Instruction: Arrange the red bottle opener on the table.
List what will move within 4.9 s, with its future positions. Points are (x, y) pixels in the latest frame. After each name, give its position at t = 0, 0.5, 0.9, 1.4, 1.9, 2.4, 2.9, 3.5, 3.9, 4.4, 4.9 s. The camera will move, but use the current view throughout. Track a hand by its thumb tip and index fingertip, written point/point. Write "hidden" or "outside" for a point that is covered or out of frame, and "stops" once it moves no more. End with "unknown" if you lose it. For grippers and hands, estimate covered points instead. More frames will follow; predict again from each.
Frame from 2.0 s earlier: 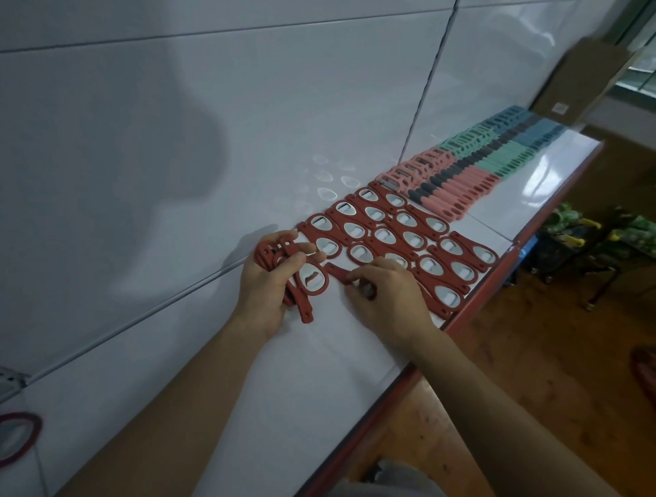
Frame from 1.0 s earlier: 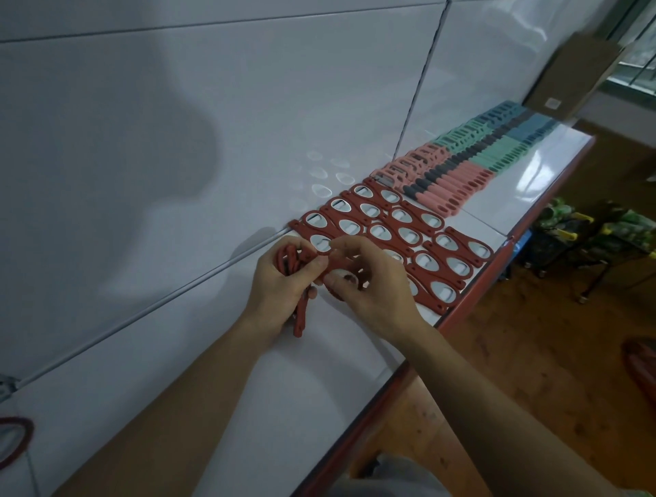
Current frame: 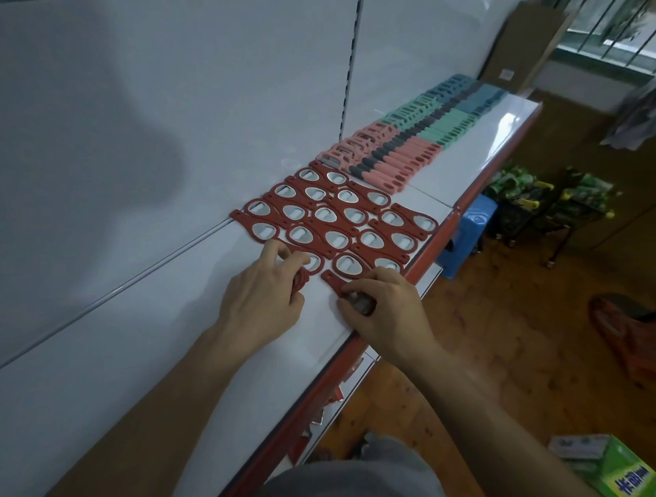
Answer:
bunch of red bottle openers: (298, 281) (297, 284) (269, 277) (208, 266) (178, 270) (179, 261) (185, 271) (201, 257) (239, 270) (228, 263) (255, 282)
red bottle opener: (348, 294) (349, 289) (351, 283) (362, 291) stops
red bottle opener: hidden hidden hidden (262, 231) (233, 237) (240, 234) (237, 233) stops
red bottle opener: hidden hidden hidden hidden hidden hidden (217, 241) (273, 265) (272, 265) (275, 263) hidden
left hand: (302, 283)/(305, 248) (304, 289)/(307, 257) (284, 256)/(291, 238) (198, 231)/(212, 227) (184, 244)/(191, 229) (172, 236)/(186, 234) (208, 247)/(213, 232) (216, 255)/(224, 241) (239, 281)/(250, 242) (233, 268)/(247, 241) (279, 245)/(287, 250)
right hand: (339, 299)/(341, 285) (345, 293)/(342, 281) (342, 273)/(341, 264) (260, 234)/(271, 227) (225, 236)/(227, 223) (251, 242)/(237, 233) (227, 230)/(227, 224) (269, 239)/(265, 232) (284, 269)/(282, 268) (286, 263)/(287, 261) (282, 263)/(282, 241)

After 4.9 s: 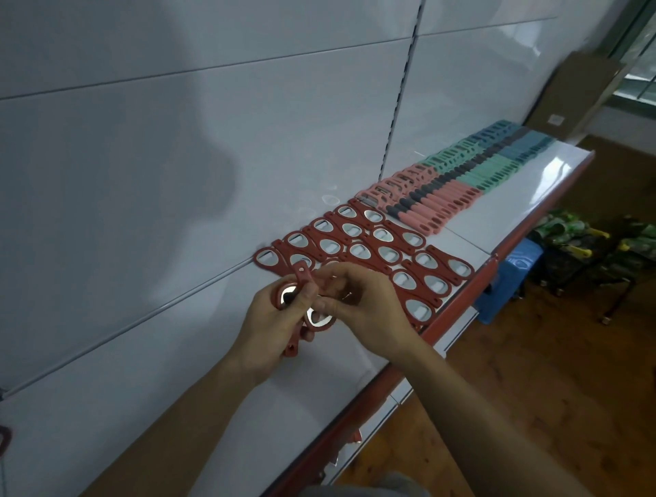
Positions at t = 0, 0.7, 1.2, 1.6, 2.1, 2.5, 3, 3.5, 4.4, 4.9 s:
bunch of red bottle openers: (289, 313) (310, 312) (313, 319) (314, 322) (314, 322) (272, 302) (254, 300) hidden hidden hidden
red bottle opener: (313, 300) (366, 308) (356, 330) stops
red bottle opener: hidden hidden hidden hidden hidden hidden (263, 289) (259, 284) (257, 275) (263, 280)
red bottle opener: hidden hidden hidden hidden hidden hidden hidden (210, 289) (224, 291) (247, 291)
left hand: (315, 280)/(321, 285) (307, 329)/(325, 302) (307, 332)/(326, 301) (309, 331)/(327, 298) (311, 331)/(328, 298) (273, 259)/(297, 271) (265, 265)/(264, 273) (197, 257)/(213, 265) (204, 258)/(220, 260) (228, 267)/(233, 263)
right hand: (315, 297)/(317, 276) (365, 308)/(370, 289) (359, 324)/(369, 322) (357, 342)/(360, 332) (363, 340)/(359, 328) (328, 301)/(332, 289) (268, 287)/(264, 274) (277, 289)/(268, 287) (264, 285)/(261, 279) (249, 288)/(262, 281)

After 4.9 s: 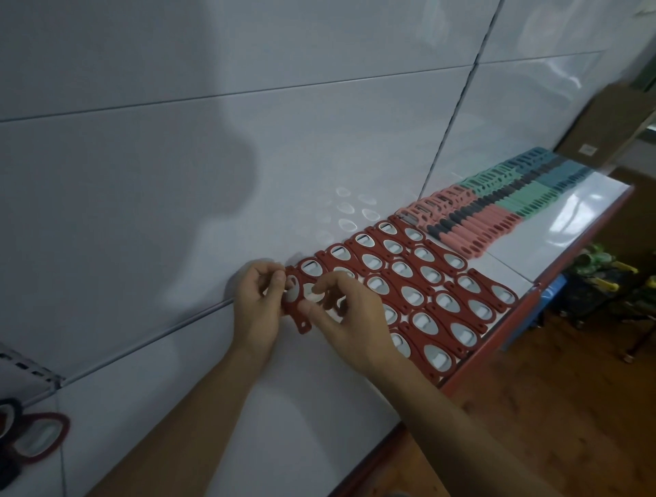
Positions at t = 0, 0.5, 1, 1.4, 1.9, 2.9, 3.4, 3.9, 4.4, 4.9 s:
red bottle opener: (294, 300) (338, 308) (346, 331) (340, 343) (341, 326) (346, 329) (352, 332) (352, 332) hidden hidden
left hand: (278, 275)/(283, 271) (321, 289)/(319, 288) (309, 287)/(313, 285) (312, 300)/(320, 293) (310, 301)/(321, 294) (320, 307)/(320, 303) (324, 333)/(320, 305) outside outside outside
right hand: (305, 298)/(315, 292) (335, 322)/(343, 293) (349, 335)/(344, 329) (337, 348)/(335, 339) (341, 339)/(339, 332) (350, 337)/(347, 337) (399, 323)/(390, 313) (108, 416)/(93, 383) outside outside

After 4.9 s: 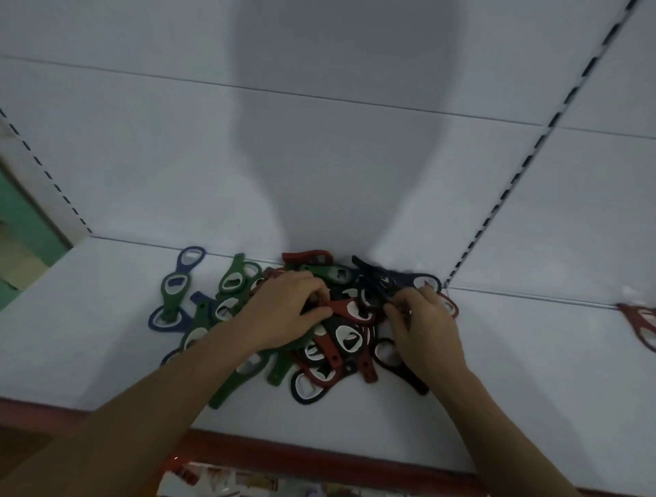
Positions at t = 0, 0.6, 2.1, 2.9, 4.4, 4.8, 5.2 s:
bunch of red bottle openers: (343, 309) (321, 278) (211, 300) (215, 285) (256, 261) (238, 272) (237, 275)
left hand: (334, 311)/(329, 299) (317, 286)/(320, 285) (227, 281)/(228, 272) (206, 267)/(215, 259) (273, 257)/(273, 244) (251, 249)/(259, 238) (257, 268)/(258, 252)
right hand: (387, 308)/(392, 305) (380, 337)/(379, 318) (257, 283)/(277, 278) (266, 257)/(260, 261) (317, 242)/(311, 241) (315, 247)/(312, 245) (293, 257)/(280, 248)

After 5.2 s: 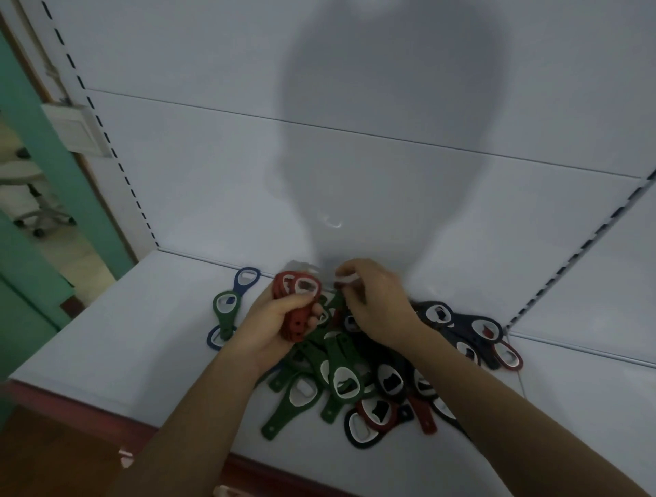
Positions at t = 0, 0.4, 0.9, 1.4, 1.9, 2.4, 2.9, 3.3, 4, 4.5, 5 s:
bunch of red bottle openers: (296, 302) (286, 317) (284, 311) (294, 301) (369, 317) (397, 371) (361, 342) (337, 326) (427, 351) (430, 333) (404, 333)
red bottle opener: hidden hidden (330, 317) (356, 279) hidden hidden hidden hidden hidden hidden hidden
red bottle opener: (423, 414) (423, 414) (423, 414) (423, 414) (432, 406) (428, 387) (424, 348) hidden hidden hidden hidden
red bottle opener: (377, 412) (377, 412) (377, 412) (377, 412) (377, 412) (377, 412) (377, 412) (363, 397) hidden hidden hidden
red bottle opener: (506, 356) (506, 356) (506, 356) (506, 356) (506, 356) (506, 356) (506, 356) (506, 356) (512, 341) (516, 330) (414, 315)
left hand: (317, 298)/(316, 280) (303, 317)/(305, 288) (305, 307)/(299, 275) (321, 290)/(308, 265) (403, 318)/(390, 295) (412, 417)/(415, 351) (397, 335)/(378, 312) (358, 310)/(342, 289) (463, 343)/(461, 341) (454, 327)/(456, 310) (432, 322)/(434, 314)
right hand: (350, 288)/(338, 278) (352, 336)/(335, 323) (349, 315)/(349, 314) (363, 300)/(362, 290) (425, 409)/(437, 396) (436, 414)/(446, 390) (462, 372)/(455, 367) (358, 403)/(363, 372) (447, 338)/(452, 325) (518, 337)/(519, 336) (416, 313)/(429, 283)

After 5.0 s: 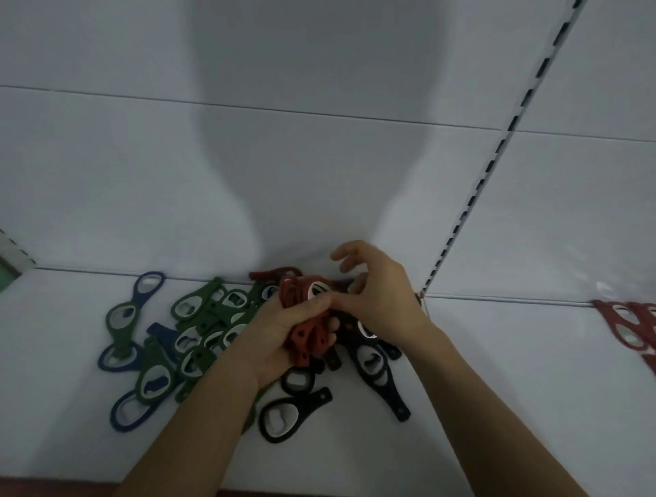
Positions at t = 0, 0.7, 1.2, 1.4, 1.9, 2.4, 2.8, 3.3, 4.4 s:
bunch of red bottle openers: (306, 318) (202, 324) (410, 282) (534, 307) outside outside outside outside (556, 310)
red bottle opener: (276, 274) (278, 262) (468, 290) (608, 339) outside outside outside outside outside
left hand: (332, 302)/(337, 293) (214, 308)/(225, 288) (439, 287)/(423, 254) (569, 321)/(549, 269) outside outside outside outside (578, 289)/(576, 291)
right hand: (321, 294)/(331, 261) (289, 263)/(283, 261) (477, 297)/(479, 280) (615, 341)/(622, 330) outside outside outside outside (615, 324)/(615, 328)

